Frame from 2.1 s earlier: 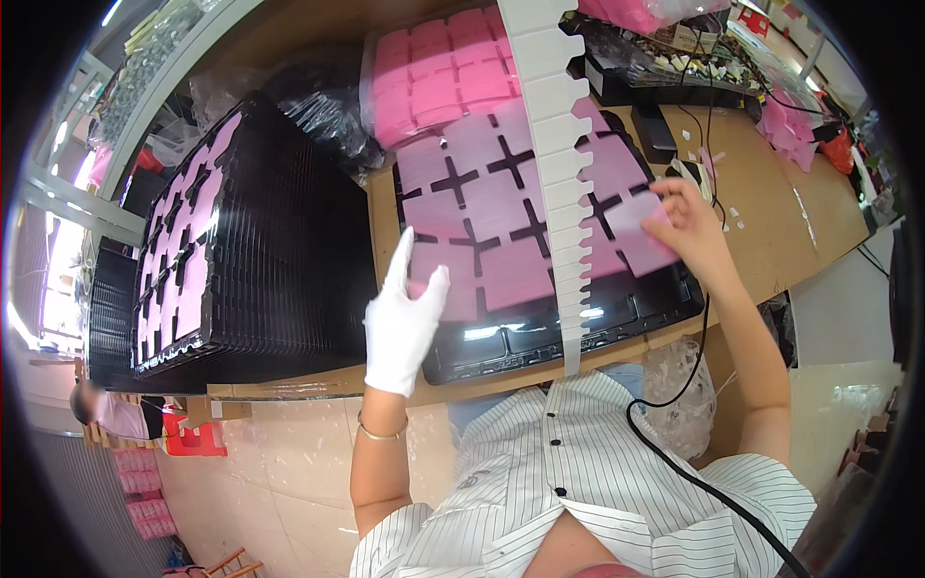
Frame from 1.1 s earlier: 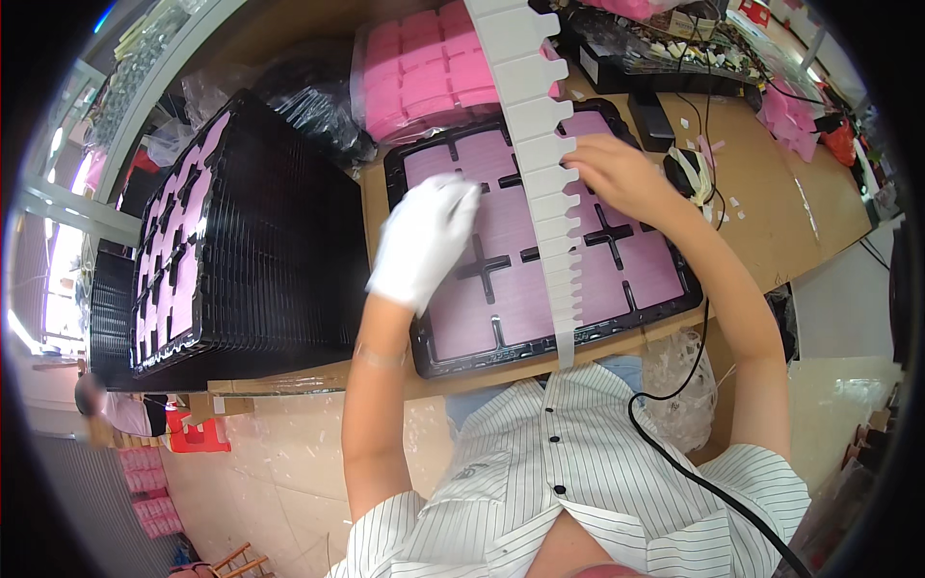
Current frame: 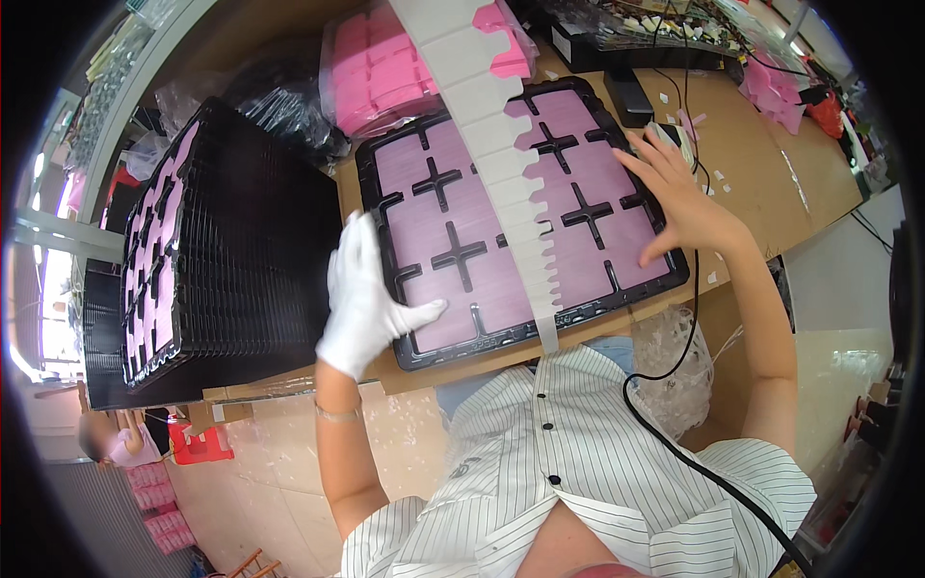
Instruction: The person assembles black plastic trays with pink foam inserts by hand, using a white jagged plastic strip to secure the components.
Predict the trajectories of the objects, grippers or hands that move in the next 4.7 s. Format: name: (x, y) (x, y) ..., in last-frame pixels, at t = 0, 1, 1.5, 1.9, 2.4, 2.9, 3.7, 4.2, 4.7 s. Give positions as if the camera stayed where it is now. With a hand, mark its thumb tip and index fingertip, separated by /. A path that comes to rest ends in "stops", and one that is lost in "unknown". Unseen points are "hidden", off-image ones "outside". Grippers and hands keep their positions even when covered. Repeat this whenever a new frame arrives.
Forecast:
black plastic tray: (515, 224) (195, 245) (147, 253) (154, 255) stops
pink foam insert sheet: (515, 221) (178, 241) (139, 254) (148, 255) stops
white jagged strip: (504, 166) (504, 166) (504, 166) (504, 166) (504, 166) (406, 204) (410, 191) (392, 198) (397, 187)
small white adhesive tab: hidden hidden hidden hidden hidden (465, 282) (437, 204) (427, 175) hidden
left hand: (432, 291)/(371, 222) (109, 365)/(101, 349) (224, 314)/(177, 236) (211, 340)/(170, 264) (475, 276)/(435, 230) (438, 258)/(435, 261) (383, 266)/(380, 267) (383, 261)/(381, 264) (383, 252)/(384, 253)
right hand: (638, 241)/(621, 164) (730, 215)/(712, 175) (688, 229)/(704, 183) (694, 247)/(694, 202) (558, 299)/(554, 269) (488, 291)/(485, 277) (425, 168)/(435, 162) (422, 166)/(428, 162) (447, 175)/(441, 173)

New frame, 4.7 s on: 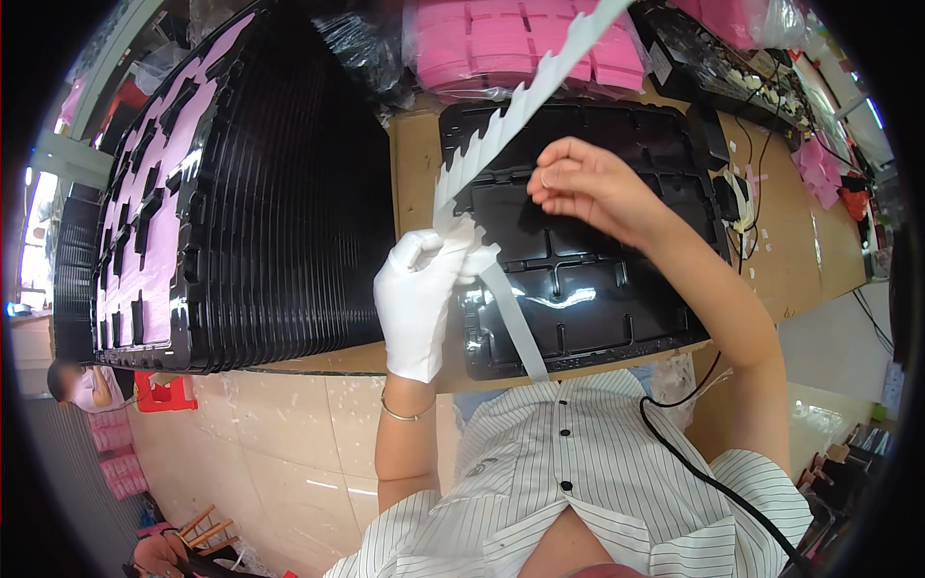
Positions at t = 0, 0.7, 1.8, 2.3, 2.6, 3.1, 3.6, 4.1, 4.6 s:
white jagged strip: (474, 162) (518, 149) (475, 78) (478, 82) (476, 80) (509, 186) (487, 214) (471, 231) (468, 236)
small white adhesive tab: hidden hidden hidden hidden hidden hidden (502, 332) (528, 302) (528, 301)
left hand: (462, 236)/(458, 237) (515, 213)/(513, 202) (504, 222)/(497, 216) (505, 224)/(497, 217) (503, 227)/(495, 225) (511, 266)/(502, 259) (490, 273)/(480, 274) (469, 305)/(459, 310) (470, 301)/(460, 301)
right hand: (550, 168)/(540, 163) (602, 233)/(603, 226) (653, 137)/(660, 138) (650, 130)/(660, 136) (641, 156)/(649, 157) (559, 259)/(542, 256) (522, 328)/(522, 325) (529, 294)/(538, 284) (530, 291)/(539, 283)

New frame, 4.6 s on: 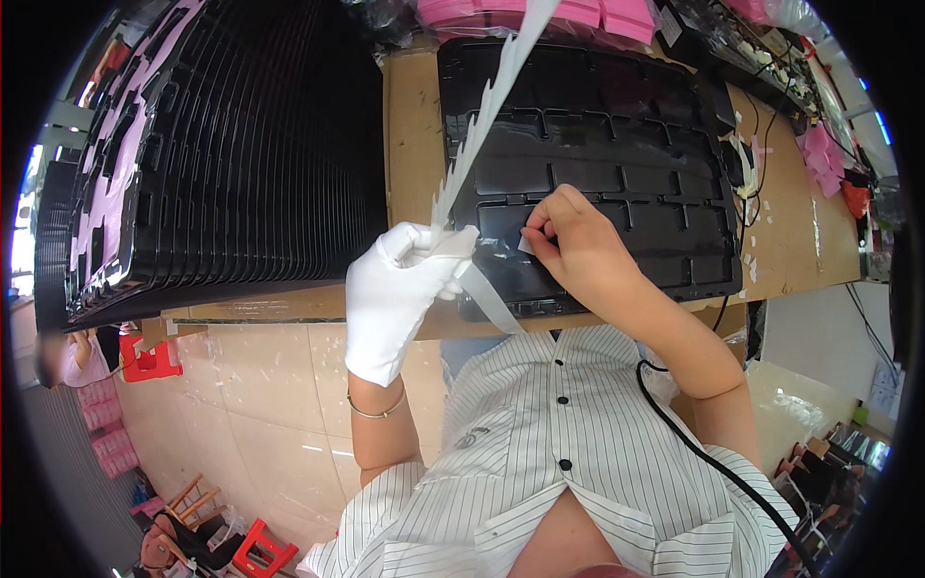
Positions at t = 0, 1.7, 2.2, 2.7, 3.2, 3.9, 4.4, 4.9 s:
white jagged strip: (477, 137) (608, 153) (616, 117) (668, 101) (661, 115) (644, 112) (663, 121) (623, 147)
left hand: (466, 236)/(455, 239) (585, 235)/(575, 225) (583, 222)/(568, 213) (577, 231)/(564, 223) (556, 235)/(545, 224) (526, 227)/(521, 224) (524, 233)/(517, 223) (498, 252)/(488, 241)
right hand: (529, 233)/(539, 225) (633, 275)/(628, 258) (660, 276)/(665, 267) (692, 239)/(702, 239) (696, 248)/(705, 248) (695, 245)/(707, 244) (695, 257)/(706, 257) (603, 278)/(597, 258)

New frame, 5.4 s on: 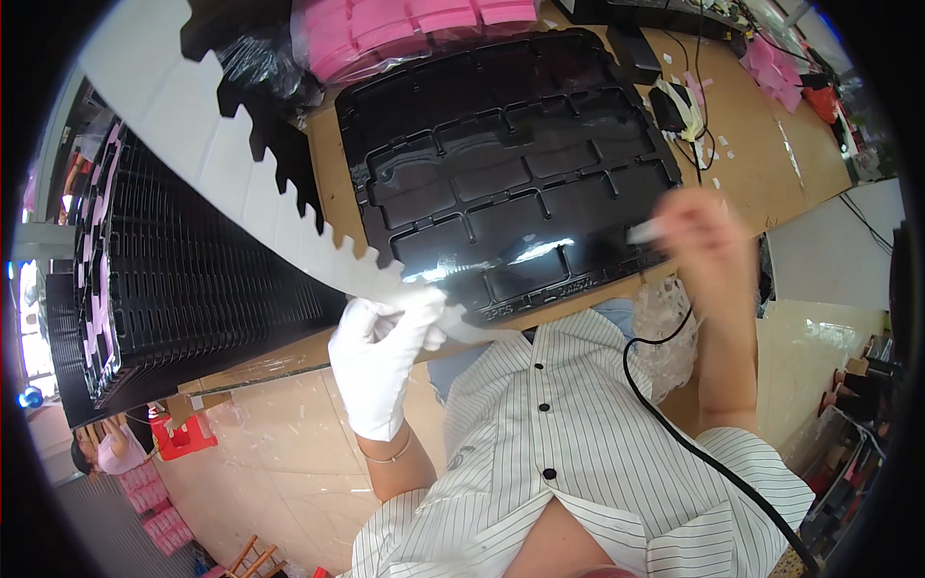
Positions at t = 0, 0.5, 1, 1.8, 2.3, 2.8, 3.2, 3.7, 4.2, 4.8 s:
pink foam insert sheet: hidden hidden outside outside outside (470, 57) (509, 145) (522, 170) stops
white jagged strip: (267, 210) (517, 201) (773, 134) (591, 82) stops
left hand: (435, 302)/(422, 289) (517, 314)/(507, 289) (642, 329)/(651, 298) (491, 198)/(483, 171) (506, 45)/(461, 18) (383, 140)/(358, 130) (402, 239)/(383, 210) (421, 267)/(399, 235) (467, 103)/(456, 97) (416, 180)/(416, 166)
right hand: (670, 230)/(671, 224) (687, 319)/(683, 324) (681, 56)/(676, 41) outside (577, 7)/(572, 7) (657, 91)/(643, 89) (667, 220)/(667, 212) (676, 242)/(677, 235) (555, 85)/(549, 78) (624, 136)/(614, 122)

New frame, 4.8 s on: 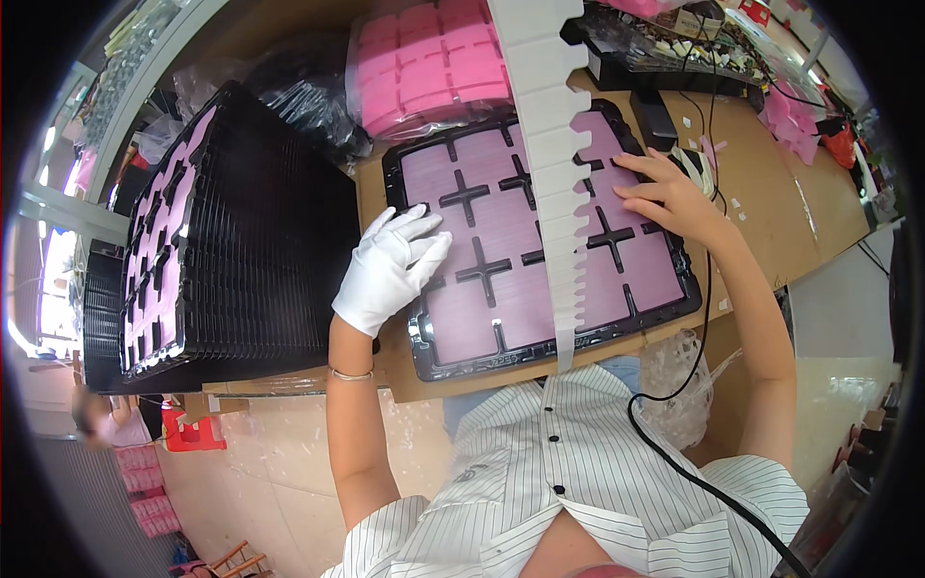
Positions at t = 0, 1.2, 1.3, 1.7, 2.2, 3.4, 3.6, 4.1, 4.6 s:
black plastic tray: (535, 238) (535, 238) (535, 238) (533, 237) (261, 240) (161, 236) stops
pink foam insert sheet: (532, 238) (532, 238) (532, 238) (530, 234) (253, 231) (153, 233) stops
white jagged strip: (554, 181) (554, 181) (554, 181) (554, 181) (554, 181) (554, 181) (554, 181) (423, 213) (406, 199)
small white adhesive tab: hidden hidden hidden hidden hidden hidden hidden (488, 310) (450, 176)
left hand: (440, 242)/(441, 229) (450, 319)/(427, 276) (458, 322)/(441, 281) (429, 323)/(384, 287) (101, 400)/(80, 372) (207, 267)/(175, 219) (507, 299)/(455, 230) (464, 279)/(462, 284) (409, 277)/(410, 282)
right hand: (629, 204)/(621, 190) (669, 286)/(660, 263) (662, 289)/(652, 260) (705, 249)/(679, 211) (751, 265)/(735, 213) (656, 287)/(655, 256) (584, 322)/(583, 286) (508, 313)/(510, 309) (450, 171)/(455, 162)

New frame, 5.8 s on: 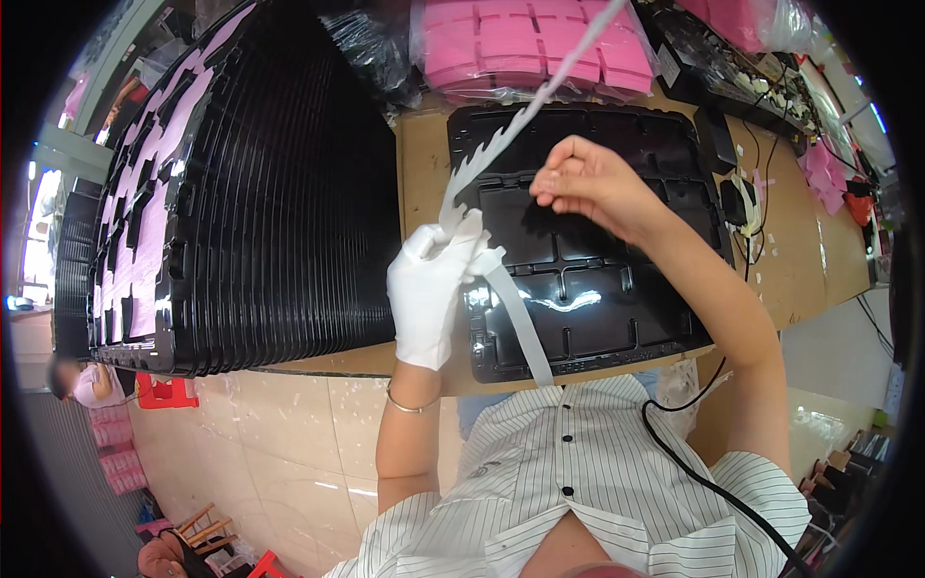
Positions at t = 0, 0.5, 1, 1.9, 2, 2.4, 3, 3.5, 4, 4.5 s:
white jagged strip: (477, 162) (498, 133) (484, 101) (451, 96) (446, 95) (493, 117) (515, 148) (489, 207) (485, 209) (523, 221)
left hand: (473, 222)/(472, 234) (543, 196)/(531, 202) (548, 170)/(539, 160) (530, 154)/(520, 146) (529, 155)/(519, 147) (552, 185)/(537, 176) (525, 227)/(520, 224) (482, 299)/(469, 295) (483, 297)/(473, 287) (541, 297)/(532, 288)
right hand: (547, 174)/(545, 172) (560, 244)/(565, 238) (617, 208)/(623, 199) (661, 148)/(669, 150) (661, 151)/(668, 152) (634, 196)/(614, 190) (564, 300)/(572, 289) (540, 306)/(549, 296) (537, 316)/(544, 309) (569, 311)/(563, 308)

